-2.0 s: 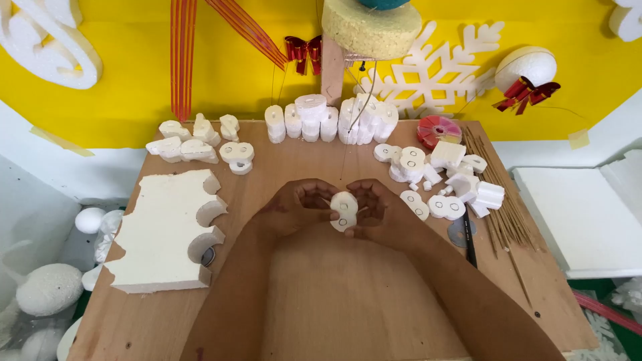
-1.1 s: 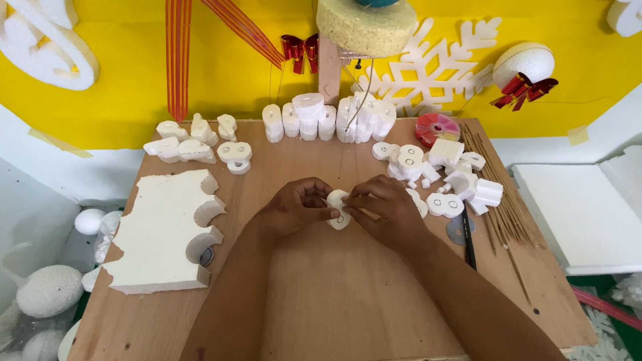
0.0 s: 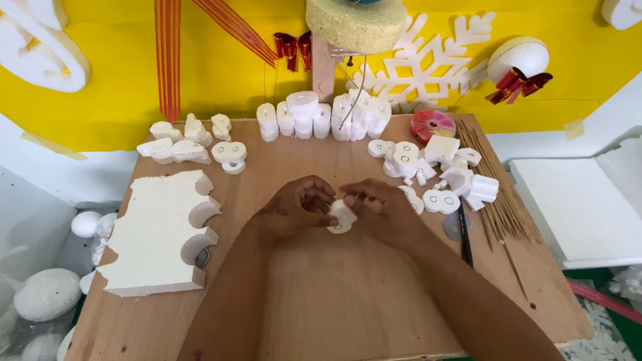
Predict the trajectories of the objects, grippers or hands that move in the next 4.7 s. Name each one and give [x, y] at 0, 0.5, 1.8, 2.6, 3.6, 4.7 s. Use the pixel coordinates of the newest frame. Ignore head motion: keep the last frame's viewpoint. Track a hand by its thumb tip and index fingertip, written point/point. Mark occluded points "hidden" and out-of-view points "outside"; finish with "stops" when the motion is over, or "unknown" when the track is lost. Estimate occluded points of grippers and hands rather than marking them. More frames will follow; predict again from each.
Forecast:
white foam number 8: [341, 217] [341, 212] [340, 208] [342, 204] [341, 197] [338, 188]
left hand: [337, 225]/[335, 198] [336, 222]/[335, 195] [334, 215]/[330, 187] [326, 220]/[330, 194] [333, 209]/[335, 180] [330, 199]/[332, 173]
right hand: [352, 201]/[342, 190] [352, 187]/[347, 202] [345, 226]/[344, 182] [352, 226]/[351, 182] [348, 216]/[347, 180] [347, 206]/[349, 174]

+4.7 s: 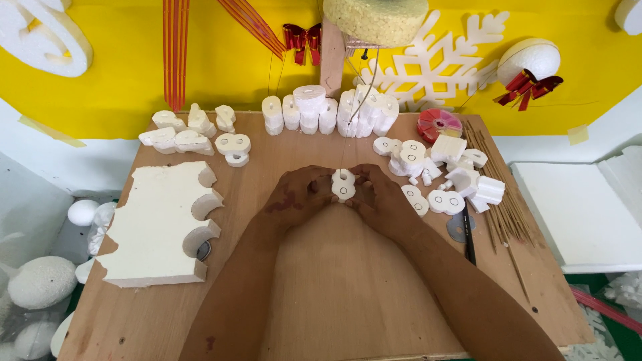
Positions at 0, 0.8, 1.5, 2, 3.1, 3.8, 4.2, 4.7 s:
left hand: [334, 195]/[337, 169] [335, 189]/[336, 164] [333, 186]/[333, 160] [327, 191]/[329, 178] [321, 190]/[328, 178] [328, 188]/[332, 185] stops
right hand: [351, 203]/[354, 171] [350, 197]/[353, 168] [352, 194]/[357, 158] [347, 197]/[357, 157] [345, 197]/[358, 151] [350, 193]/[360, 151] [348, 192]/[356, 153] [349, 191]/[356, 155]

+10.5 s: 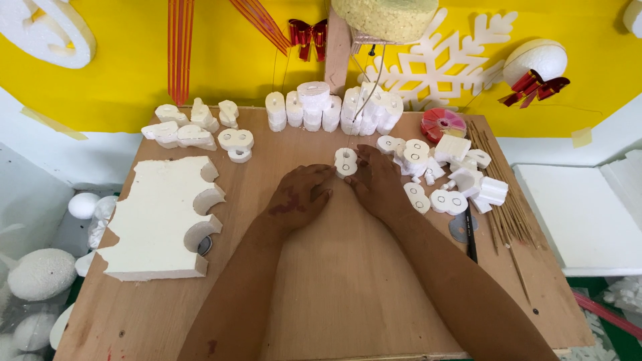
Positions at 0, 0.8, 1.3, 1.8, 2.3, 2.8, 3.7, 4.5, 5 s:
right hand: [350, 179]/[359, 149] [350, 177]/[359, 148] [349, 176]/[359, 148] [350, 176]/[358, 153] [351, 175]/[359, 160] [350, 175]/[359, 161] [349, 175]/[357, 163] stops

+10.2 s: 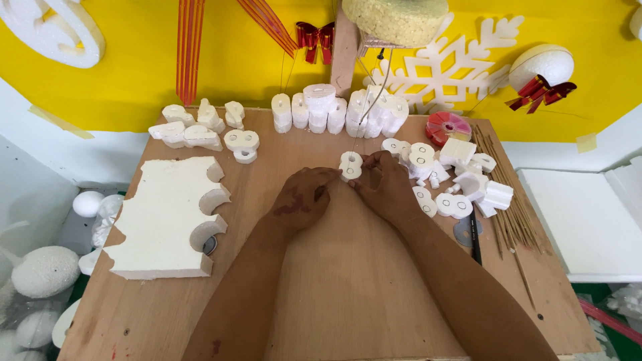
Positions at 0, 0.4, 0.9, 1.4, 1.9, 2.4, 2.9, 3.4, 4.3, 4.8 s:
white foam number 8: [351, 165] [350, 167] [351, 164] [352, 164] [351, 165] [352, 165] [351, 166] [350, 170] [351, 206] [351, 204]
left hand: [327, 189]/[341, 174] [329, 190]/[343, 177] [322, 176]/[331, 149] [335, 180]/[338, 149] [341, 174]/[342, 148] [342, 176]/[341, 149] [341, 176]/[340, 149] [340, 180]/[341, 154] [343, 226]/[340, 186] [352, 226]/[349, 189]
right hand: [357, 182]/[368, 164] [355, 184]/[366, 160] [349, 187]/[363, 146] [353, 185]/[365, 143] [354, 184]/[366, 144] [354, 185]/[364, 146] [354, 186]/[365, 147] [354, 189]/[366, 150] [355, 230]/[360, 194] [357, 226]/[361, 187]

